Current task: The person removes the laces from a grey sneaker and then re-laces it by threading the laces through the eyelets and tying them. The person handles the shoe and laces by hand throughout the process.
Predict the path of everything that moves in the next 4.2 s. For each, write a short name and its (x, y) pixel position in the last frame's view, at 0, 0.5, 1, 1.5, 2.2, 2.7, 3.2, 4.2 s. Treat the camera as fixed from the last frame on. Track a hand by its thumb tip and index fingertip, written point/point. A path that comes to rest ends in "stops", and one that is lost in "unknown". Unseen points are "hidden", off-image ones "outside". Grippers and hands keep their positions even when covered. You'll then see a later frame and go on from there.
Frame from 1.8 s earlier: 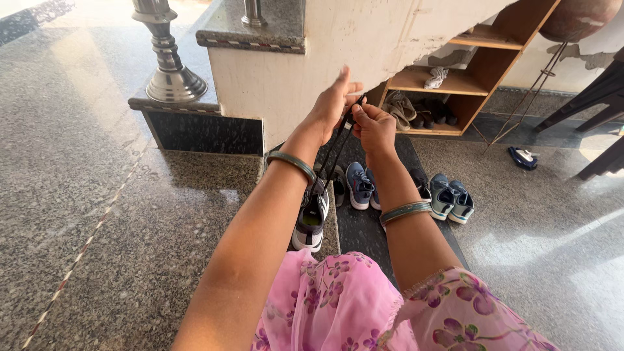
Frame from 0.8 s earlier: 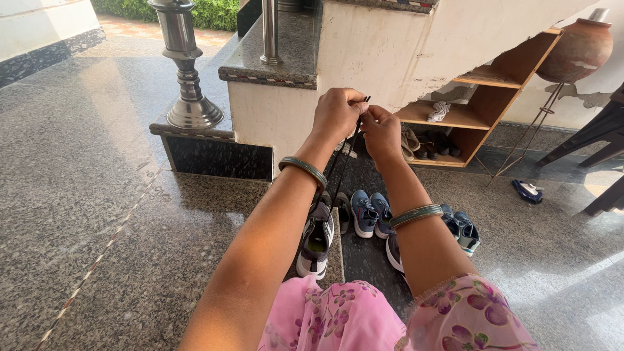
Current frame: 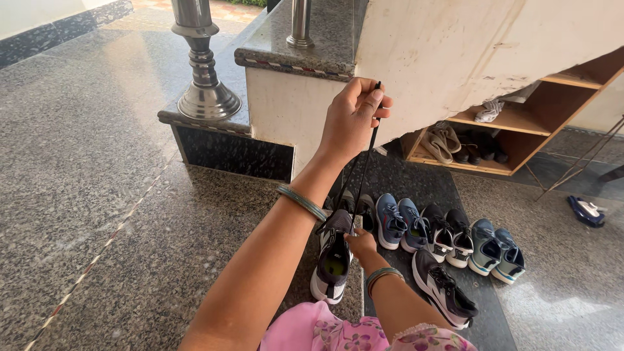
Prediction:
grey sneaker with green insole: (333, 256) (333, 256) (333, 256) (332, 259) (332, 295) (332, 295) (336, 266) outside
black shoelace: (365, 171) (362, 167) (369, 175) (364, 175) (373, 177) (360, 188) (347, 199) outside
left hand: (377, 90)/(382, 92) (364, 83)/(371, 86) (368, 97)/(372, 101) (375, 93)/(381, 96) (415, 40)/(417, 44) (394, 54)/(397, 60) (379, 75)/(386, 79) outside
right hand: (346, 235)/(355, 229) (353, 226)/(356, 228) (368, 221)/(365, 223) (360, 221)/(357, 222) (385, 131)/(371, 129) (354, 183)/(346, 188) (341, 272)/(350, 268) outside

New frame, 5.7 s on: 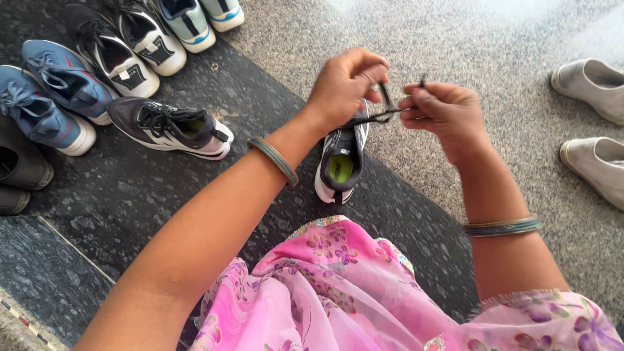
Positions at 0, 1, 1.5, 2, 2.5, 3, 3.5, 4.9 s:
grey sneaker with green insole: (342, 156) (338, 139) (333, 176) (334, 178) (331, 179) stops
black shoelace: (380, 114) (395, 111) (384, 125) (374, 129) (369, 133) (368, 134) (363, 137) (378, 133)
left hand: (379, 69)/(381, 68) (313, 109)/(312, 104) (331, 155)/(332, 152) (335, 153)/(333, 148) (337, 155)/(334, 150) (338, 160)/(338, 147) (336, 172)/(334, 138) (322, 173)/(292, 158)
right hand: (420, 89)/(411, 88) (352, 150)/(360, 135) (338, 166)/(345, 145) (348, 158)/(346, 152) (347, 161)/(343, 152) (346, 156)/(343, 155) (339, 161)/(341, 157) (354, 154)/(346, 139)

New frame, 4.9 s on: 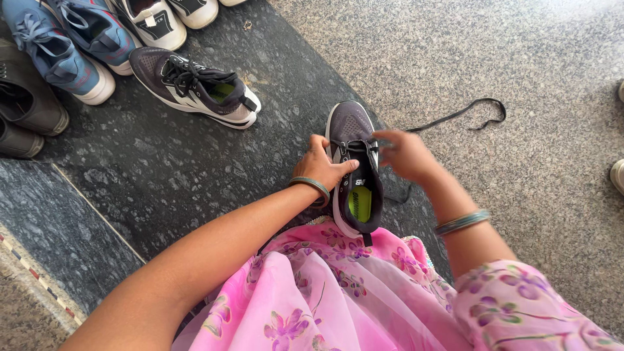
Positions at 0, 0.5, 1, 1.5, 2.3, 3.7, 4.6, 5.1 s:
grey sneaker with green insole: (354, 171) (355, 170) (358, 170) (361, 171) (362, 175) (369, 176) (380, 181) (379, 178)
black shoelace: (419, 129) (425, 138) (422, 143) (421, 143) (419, 127) (434, 119) (388, 120) (414, 92)
left hand: (352, 165)/(321, 143) (349, 163)/(321, 133) (352, 162)/(321, 132) (361, 155)/(361, 144) (356, 159)/(351, 156) (348, 136)/(348, 134) (411, 99)/(408, 91) (379, 136)/(377, 133)
right hand: (388, 149)/(382, 130) (381, 155)/(385, 153) (432, 132)/(436, 132) (369, 177)/(387, 172) (364, 152)/(361, 150) (372, 141)/(389, 133) (372, 131)/(373, 131) (439, 46)/(426, 48)

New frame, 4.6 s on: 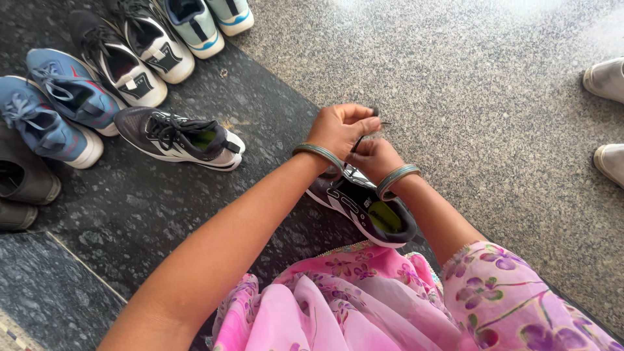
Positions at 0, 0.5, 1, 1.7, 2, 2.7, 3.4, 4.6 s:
grey sneaker with green insole: (361, 200) (361, 197) (358, 197) (358, 192) (358, 189) (358, 189) (358, 189) (352, 183)
black shoelace: (358, 142) (371, 116) (351, 141) (352, 139) (364, 117) (341, 105) (389, 116) (359, 143)
left hand: (373, 121)/(370, 114) (353, 158)/(351, 155) (352, 114)/(351, 115) (338, 155)/(339, 143) (365, 136)/(359, 136) outside (322, 107)/(328, 79) (347, 171)/(347, 162)
right hand: (345, 154)/(347, 154) (383, 76)/(373, 78) (375, 152)/(379, 150) (353, 134)/(349, 140) (366, 100)/(361, 95) (376, 155)/(374, 161) (423, 74)/(413, 73) (340, 193)/(346, 187)

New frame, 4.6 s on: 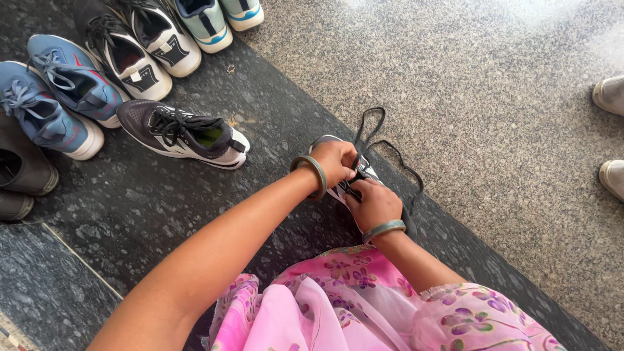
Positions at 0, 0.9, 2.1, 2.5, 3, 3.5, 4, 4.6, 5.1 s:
grey sneaker with green insole: (358, 186) (368, 183) (391, 155) (415, 154) (418, 155) (401, 153) (396, 157) (393, 161) (373, 175)
black shoelace: (367, 146) (357, 143) (394, 135) (396, 94) (352, 92) (334, 113) (324, 112) (400, 131) (385, 142)
left hand: (353, 174)/(354, 164) (346, 184)/(348, 172) (371, 176)/(363, 191) (255, 17)/(283, 55) (245, 3)/(258, 31) outside outside (381, 120)/(378, 122) (375, 156)/(372, 156)
right hand: (345, 196)/(352, 190) (353, 198)/(358, 196) (384, 155)/(392, 151) (406, 149)/(414, 148) (400, 151)/(421, 136) (390, 157)/(398, 149) (419, 150)/(420, 145) (408, 147)/(408, 143) (391, 156)/(386, 158)

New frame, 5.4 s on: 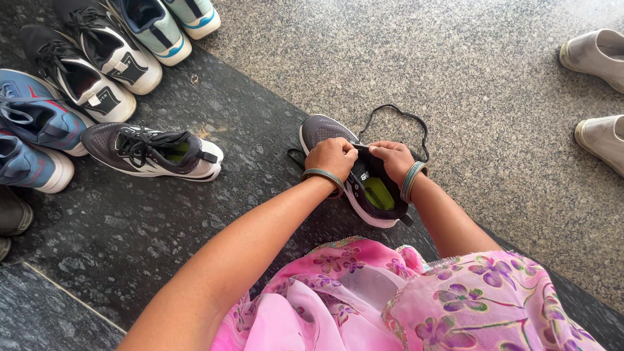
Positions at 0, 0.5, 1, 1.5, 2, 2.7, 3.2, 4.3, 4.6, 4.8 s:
grey sneaker with green insole: (355, 171) (352, 174) (347, 177) (345, 183) (352, 182) (348, 196) (344, 203) (340, 198) stops
black shoelace: (362, 137) (366, 139) (397, 141) (423, 154) (394, 151) (393, 137) (392, 141) (379, 143) (336, 145) (330, 140)
left hand: (355, 153)/(351, 154) (361, 158)/(355, 158) (351, 175)/(326, 139) (351, 180)/(326, 144) (350, 173)/(332, 135) (334, 166)/(330, 165) (340, 173)/(338, 170) (345, 154)/(341, 140) (339, 122)/(332, 107) (334, 105)/(323, 86)
right hand: (372, 149)/(365, 151) (365, 150)/(363, 155) (481, 118)/(476, 117) outside/(615, 142) (398, 158)/(401, 158) (363, 187)/(361, 173) (364, 194)/(361, 172) (338, 169)/(347, 167) (332, 138)/(333, 140) (325, 125)/(325, 126)

